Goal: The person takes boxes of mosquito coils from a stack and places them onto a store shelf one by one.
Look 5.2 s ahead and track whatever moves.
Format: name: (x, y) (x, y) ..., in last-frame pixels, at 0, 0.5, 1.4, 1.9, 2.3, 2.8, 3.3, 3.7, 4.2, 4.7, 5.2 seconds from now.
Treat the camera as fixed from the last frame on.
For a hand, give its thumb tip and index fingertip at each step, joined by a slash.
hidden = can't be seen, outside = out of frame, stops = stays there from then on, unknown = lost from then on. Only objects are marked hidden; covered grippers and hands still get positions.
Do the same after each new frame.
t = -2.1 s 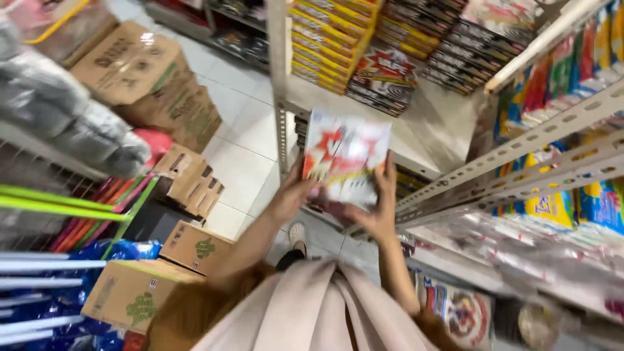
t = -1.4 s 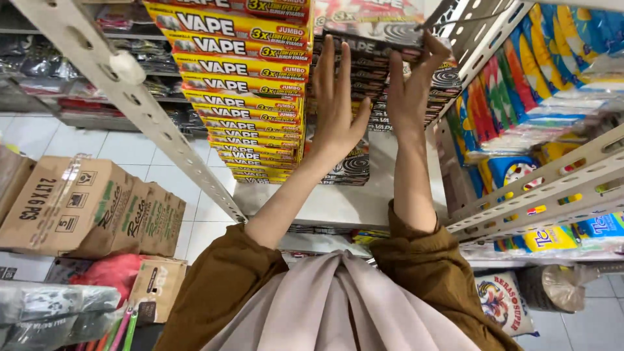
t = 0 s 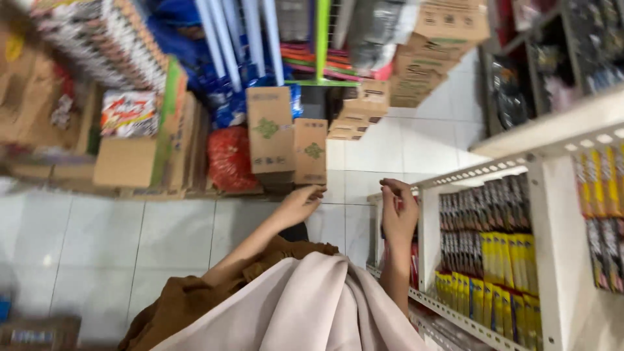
white and red VAPE mosquito coil box: (130, 114) (130, 114) (152, 99) (182, 85) (253, 119) (343, 169) outside outside hidden hidden hidden
left hand: (320, 201)/(326, 188) (164, 138)/(164, 128) (129, 95)/(133, 100) (163, 113)/(168, 94) (229, 134)/(240, 111) (309, 163)/(328, 140) (576, 205)/outside outside outside outside (351, 169)/(374, 155)
right hand: (387, 187)/(387, 181) (187, 106)/(186, 99) (168, 105)/(173, 100) (133, 95)/(135, 61) (251, 113)/(280, 94) (346, 211)/(384, 204) (550, 227)/(606, 251) outside unknown

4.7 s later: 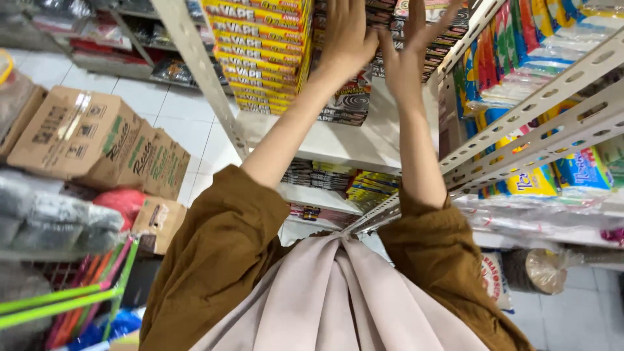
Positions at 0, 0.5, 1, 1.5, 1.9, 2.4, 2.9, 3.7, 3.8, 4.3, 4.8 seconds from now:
white and red VAPE mosquito coil box: outside outside outside outside outside outside outside (301, 280) (324, 251) (369, 33) outside
left hand: (370, 41)/outside (249, 257)/(242, 231) outside outside outside outside outside (268, 299)/(267, 260) (286, 269)/(285, 232) (329, 79)/(324, 39) outside
right hand: (382, 31)/(448, 12) (293, 235)/(294, 219) outside outside outside outside outside (346, 310)/(354, 266) (346, 290)/(368, 246) (379, 95)/(398, 64) outside

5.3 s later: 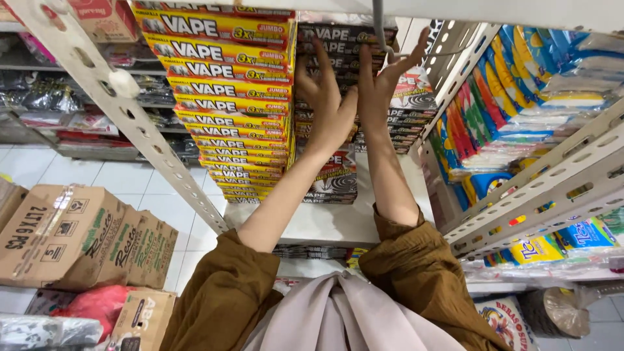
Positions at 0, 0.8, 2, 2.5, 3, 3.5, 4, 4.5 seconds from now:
white and red VAPE mosquito coil box: hidden hidden hidden outside outside outside outside (335, 330)
left hand: (356, 86)/(317, 42) (276, 312)/(281, 290) outside outside outside outside outside (295, 307)/(272, 266)
right hand: (363, 46)/(429, 26) (289, 280)/(294, 251) outside outside outside outside outside (339, 316)/(364, 284)

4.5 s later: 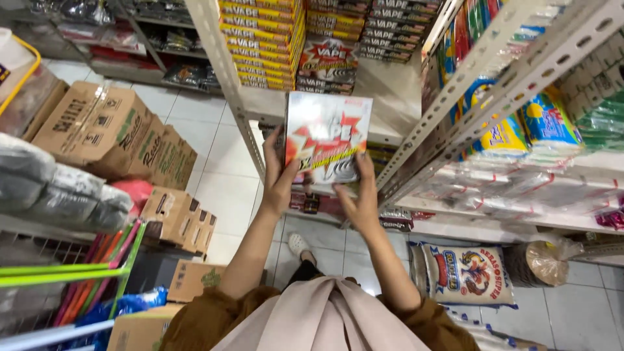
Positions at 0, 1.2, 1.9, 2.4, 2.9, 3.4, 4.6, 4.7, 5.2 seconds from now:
left hand: (297, 160)/(278, 127) outside (354, 38)/outside (243, 242)/(237, 231) outside/(172, 350) outside outside outside outside
right hand: (336, 186)/(360, 154) outside outside (250, 208)/(243, 198) (193, 315)/(184, 313) outside outside outside outside

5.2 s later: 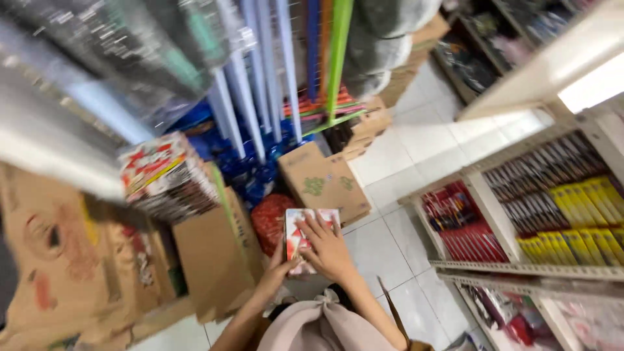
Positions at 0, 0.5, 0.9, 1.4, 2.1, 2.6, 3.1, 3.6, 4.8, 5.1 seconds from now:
white and red VAPE mosquito coil box: (312, 239) (390, 234) (526, 251) outside outside outside hidden hidden hidden hidden
left hand: (297, 261)/(285, 235) (357, 251)/(354, 229) (475, 254)/(472, 233) outside outside outside outside outside (366, 240)/(359, 227) (267, 251)/(254, 241)
right hand: (302, 250)/(302, 219) (371, 260)/(382, 230) (503, 282)/(535, 259) outside outside outside unknown

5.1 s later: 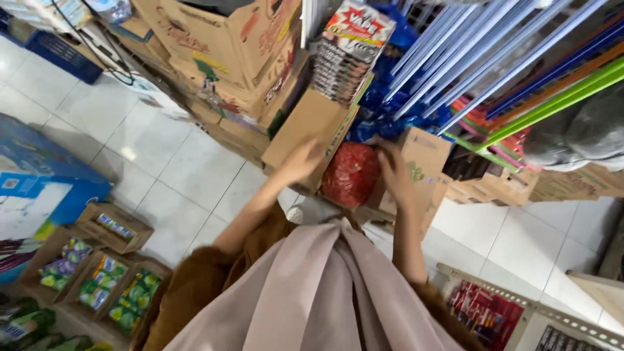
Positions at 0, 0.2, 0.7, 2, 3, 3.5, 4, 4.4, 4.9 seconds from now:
white and red VAPE mosquito coil box: (359, 29) (359, 29) (348, 40) outside outside hidden hidden hidden hidden
left hand: (324, 151)/(324, 136) (319, 76)/(309, 50) (318, 59)/(311, 61) (496, 323)/(514, 300) outside unknown
right hand: (383, 153)/(384, 141) (367, 79)/(379, 69) (361, 75)/(367, 81) outside outside unknown

